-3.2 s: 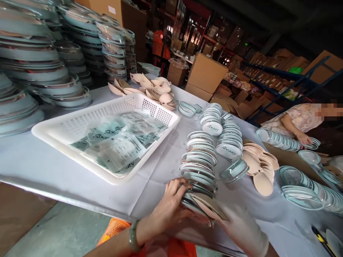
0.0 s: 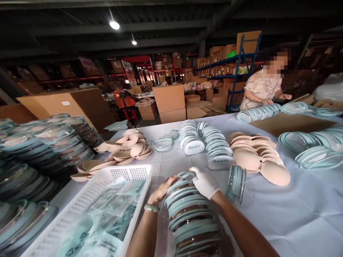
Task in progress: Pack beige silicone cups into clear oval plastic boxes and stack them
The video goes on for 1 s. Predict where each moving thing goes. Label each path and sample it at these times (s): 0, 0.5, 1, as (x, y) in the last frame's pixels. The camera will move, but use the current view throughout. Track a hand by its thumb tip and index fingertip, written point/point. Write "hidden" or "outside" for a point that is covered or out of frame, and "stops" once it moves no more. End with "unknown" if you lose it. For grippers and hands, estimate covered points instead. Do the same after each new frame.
left hand: (180, 174)/(184, 181) (187, 185)/(185, 183) (191, 191)/(191, 186)
right hand: (192, 177)/(188, 169) (197, 184)/(197, 186) (198, 184)/(198, 180)

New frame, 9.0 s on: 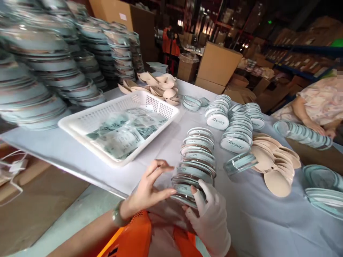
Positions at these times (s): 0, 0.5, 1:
stack of clear oval plastic boxes: (196, 167) (195, 175) (121, 169)
left hand: (175, 195)/(173, 178) (167, 193)/(197, 206) (22, 231)/(90, 192)
right hand: (191, 207)/(194, 189) (203, 130)/(204, 133) unknown

